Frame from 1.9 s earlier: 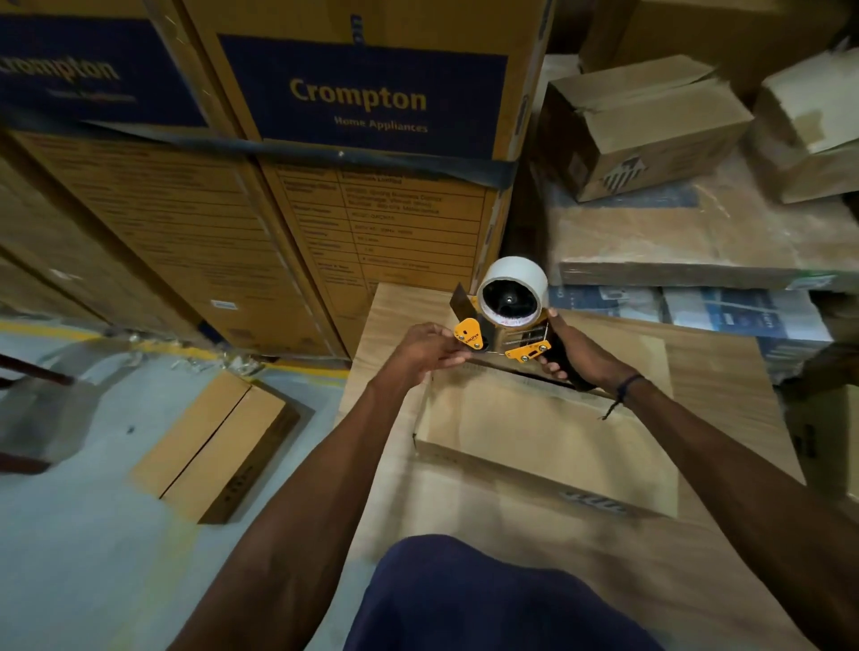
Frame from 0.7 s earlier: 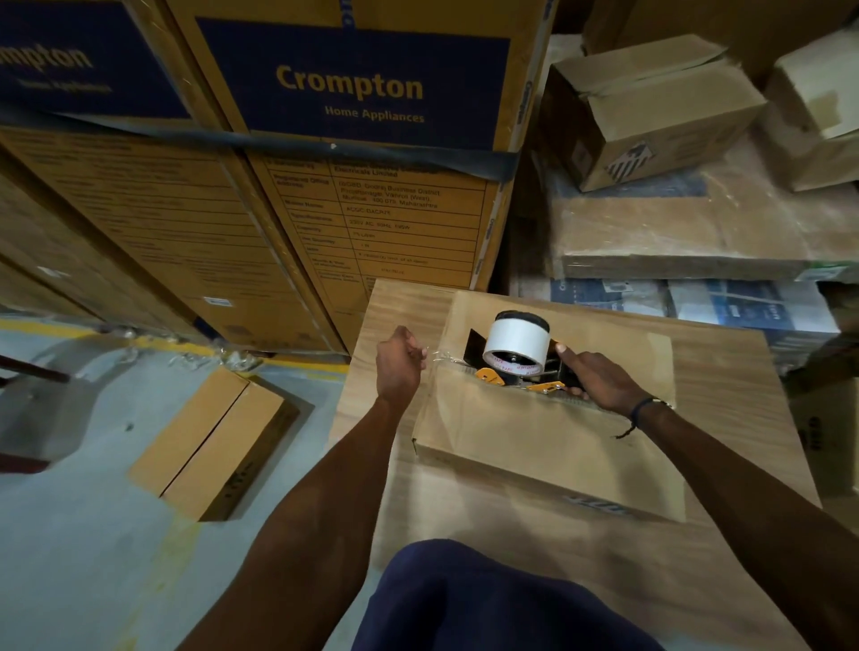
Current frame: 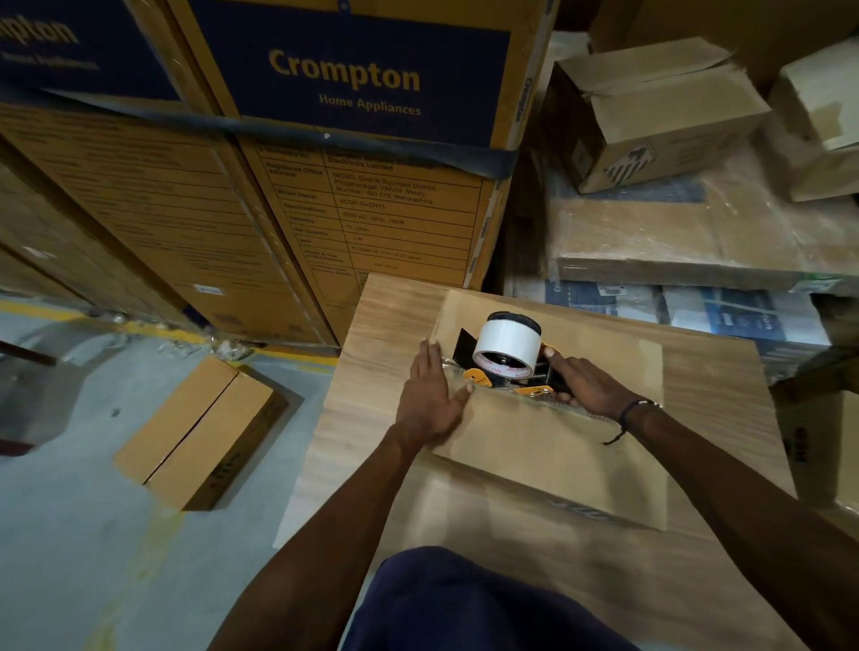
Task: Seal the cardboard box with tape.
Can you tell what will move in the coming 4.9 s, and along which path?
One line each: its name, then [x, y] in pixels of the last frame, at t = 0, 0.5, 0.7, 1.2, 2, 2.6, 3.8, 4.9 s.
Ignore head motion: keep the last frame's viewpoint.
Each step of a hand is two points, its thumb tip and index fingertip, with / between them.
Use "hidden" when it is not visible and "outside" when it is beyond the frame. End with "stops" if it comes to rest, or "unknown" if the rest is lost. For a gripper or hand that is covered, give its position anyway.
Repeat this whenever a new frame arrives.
yellow and black tape dispenser with tape roll: [510, 360] [500, 360] [512, 366] [679, 419] [700, 426] [716, 438] [724, 421] [732, 448]
left hand: [469, 380]/[432, 343] [472, 382]/[434, 342] [473, 382]/[436, 343] [472, 379]/[436, 346] [645, 453]/[599, 399] [672, 478]/[647, 415] [668, 478]/[650, 413] [675, 471]/[650, 412]
right hand: [544, 350]/[558, 393] [537, 350]/[555, 390] [553, 359]/[568, 398] [723, 410]/[733, 450] [748, 420]/[762, 467] [766, 449]/[756, 463] [768, 430]/[767, 451] [703, 446]/[697, 431]

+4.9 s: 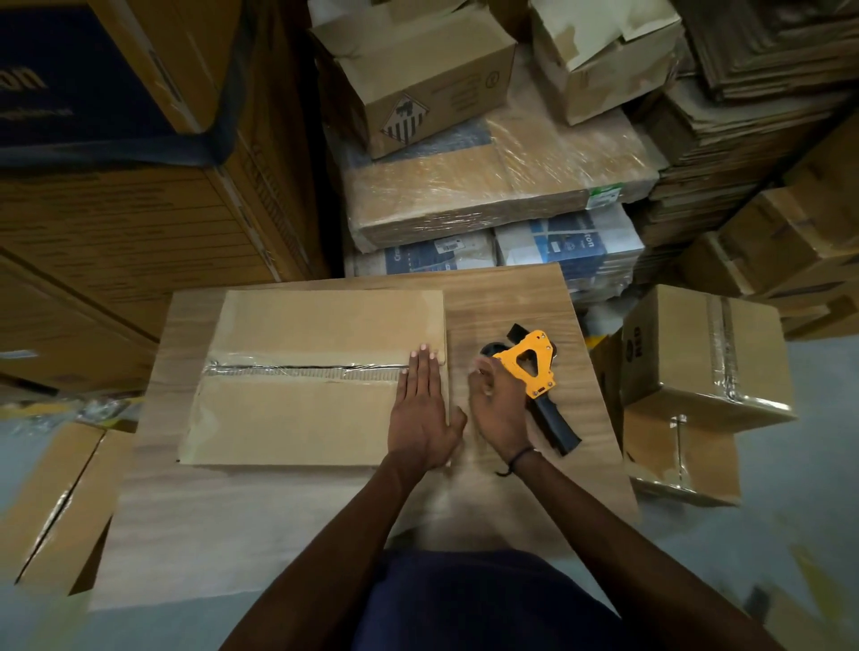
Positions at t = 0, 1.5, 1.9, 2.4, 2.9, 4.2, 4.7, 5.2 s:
yellow and black tape dispenser with tape roll: [529, 372] [529, 372] [529, 372] [529, 372] [529, 372] [473, 295] [329, 353] [319, 381]
brown cardboard box: [322, 372] [310, 379] [324, 378] [332, 378] [369, 358] [377, 352] stops
left hand: [457, 406]/[430, 357] [268, 404]/[229, 365] [291, 346]/[273, 314] [310, 426]/[273, 394] [332, 370]/[315, 329] [377, 387]/[374, 372] [321, 401]/[331, 400] [282, 411]/[271, 410]
right hand: [476, 376]/[473, 363] [415, 375]/[451, 354] [383, 441]/[437, 427] [388, 343]/[406, 317] [436, 372]/[462, 348] [504, 295]/[499, 341] [353, 346]/[372, 400] [346, 370]/[365, 426]

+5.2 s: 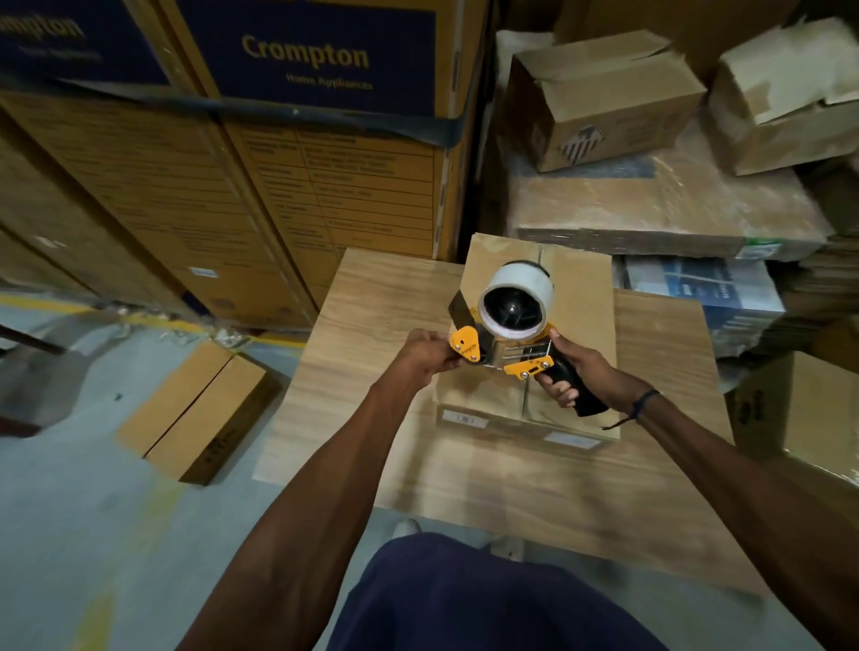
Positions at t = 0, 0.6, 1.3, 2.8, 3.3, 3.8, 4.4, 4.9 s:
yellow and black tape dispenser with tape roll: [515, 333] [556, 388] [550, 402] [645, 416] [660, 415] [671, 419] [672, 415] [674, 427]
left hand: [462, 354]/[460, 349] [419, 386]/[410, 385] [424, 392]/[424, 380] [494, 472]/[468, 383] unknown
right hand: [544, 327]/[544, 380] [590, 383]/[594, 426] [580, 397]/[594, 438] [689, 414]/[693, 442] [702, 408]/[716, 428] [711, 415]/[733, 448] [720, 409]/[730, 445] [720, 426]/[745, 453]

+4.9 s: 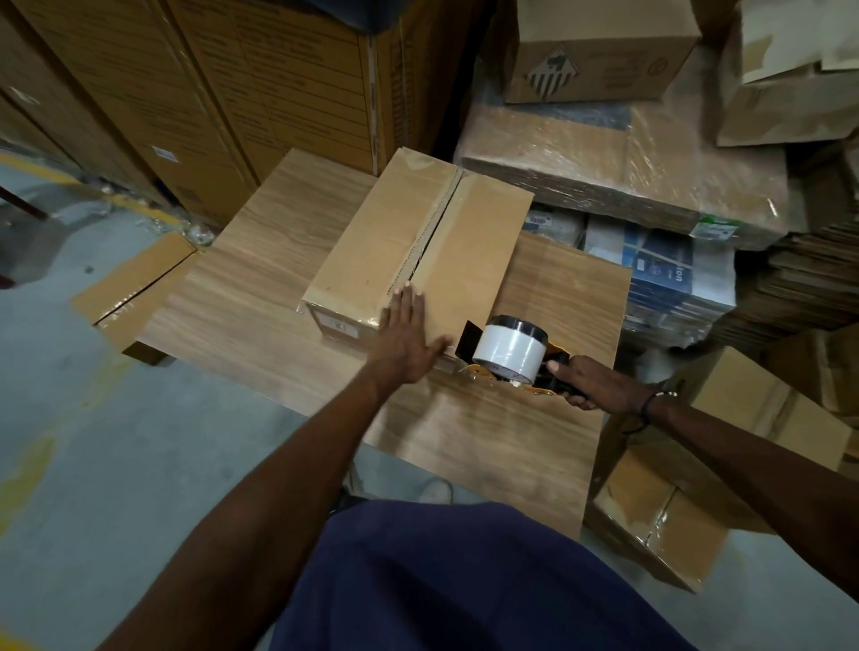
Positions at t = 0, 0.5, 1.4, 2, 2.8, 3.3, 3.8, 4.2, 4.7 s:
yellow and black tape dispenser with tape roll: [513, 358] [533, 370] [551, 336] [529, 348] stops
brown cardboard box: [423, 251] [423, 251] [423, 251] [423, 251] [423, 251] [423, 251] [424, 251] [375, 246] [375, 254]
left hand: [448, 333]/[412, 292] [452, 334]/[415, 293] [451, 335]/[415, 293] [452, 334]/[415, 294] [419, 338]/[417, 297] [343, 319]/[367, 276] [310, 307]/[331, 264] [314, 259]/[300, 230] [311, 329]/[314, 264]
right hand: [545, 360]/[568, 394] [568, 374]/[596, 407] [557, 361]/[566, 392] [518, 373]/[527, 355] [428, 333]/[453, 306] [437, 354]/[453, 308] [427, 351]/[471, 311] [333, 342]/[345, 317] [434, 263]/[459, 236]

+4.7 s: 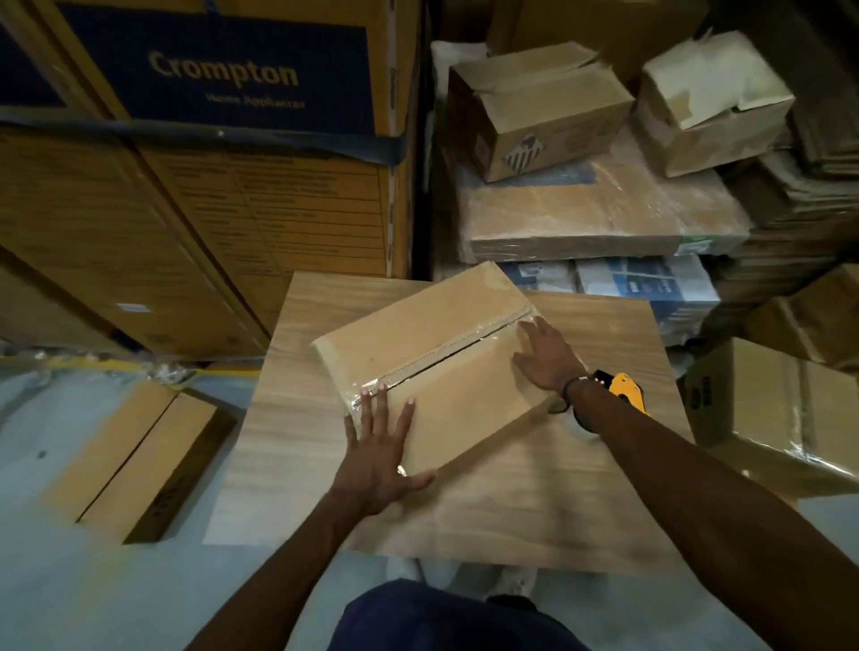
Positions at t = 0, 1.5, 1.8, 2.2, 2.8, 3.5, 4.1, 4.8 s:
yellow and black tape dispenser with tape roll: [619, 396] [619, 396] [619, 396] [619, 396] [608, 406] [629, 324] [502, 377] [507, 410]
brown cardboard box: [443, 362] [440, 367] [472, 369] [488, 352] stops
left hand: [436, 472]/[407, 399] [461, 445]/[397, 412] [437, 425]/[403, 383] [422, 377]/[431, 363] [519, 438]/[520, 413] [552, 352]/[584, 385] [462, 399]/[469, 392] [394, 415]/[391, 415]
right hand: [514, 358]/[523, 324] [522, 375]/[546, 355] [550, 426]/[569, 413] [603, 454]/[610, 442] [631, 444]/[642, 438] [667, 372]/[653, 394] [523, 447]/[548, 439] [550, 421]/[566, 453]

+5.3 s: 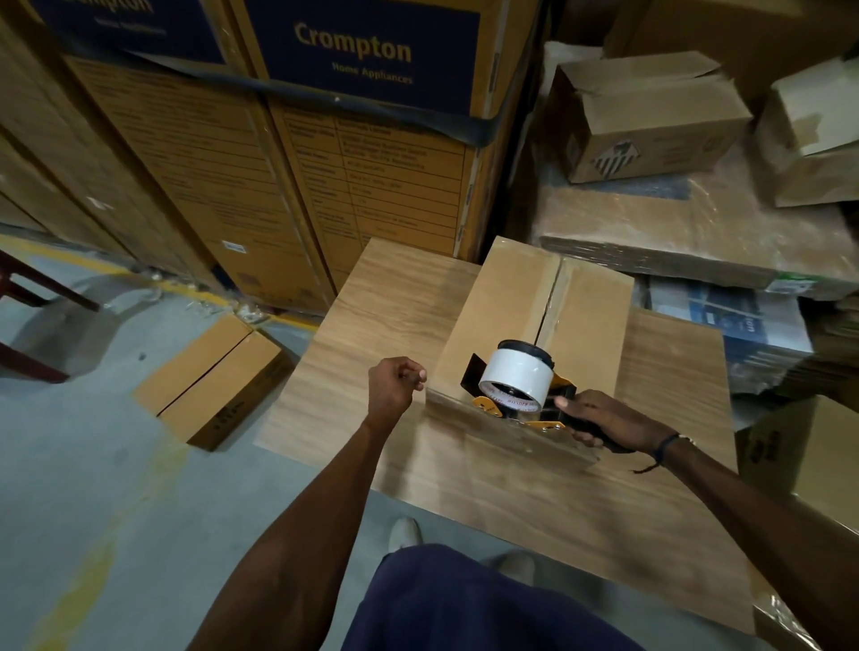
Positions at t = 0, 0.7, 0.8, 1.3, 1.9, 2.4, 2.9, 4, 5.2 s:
yellow and black tape dispenser with tape roll: [517, 391] [514, 398] [515, 397] [545, 406] [643, 444] [674, 456] [655, 456] [673, 419] [668, 439]
left hand: [413, 377]/[423, 381] [452, 366]/[437, 383] [462, 375]/[443, 378] [471, 371]/[442, 375] [463, 377]/[426, 377] [459, 376]/[427, 379] [511, 396]/[506, 371] [589, 416]/[588, 384] [581, 419]/[586, 388]
right hand: [554, 396]/[577, 430] [545, 405]/[558, 434] [545, 406]/[558, 434] [579, 412]/[595, 446] [685, 454]/[699, 486] [711, 466]/[740, 504] [704, 463]/[731, 493] [679, 447]/[699, 482] [631, 420]/[602, 417]

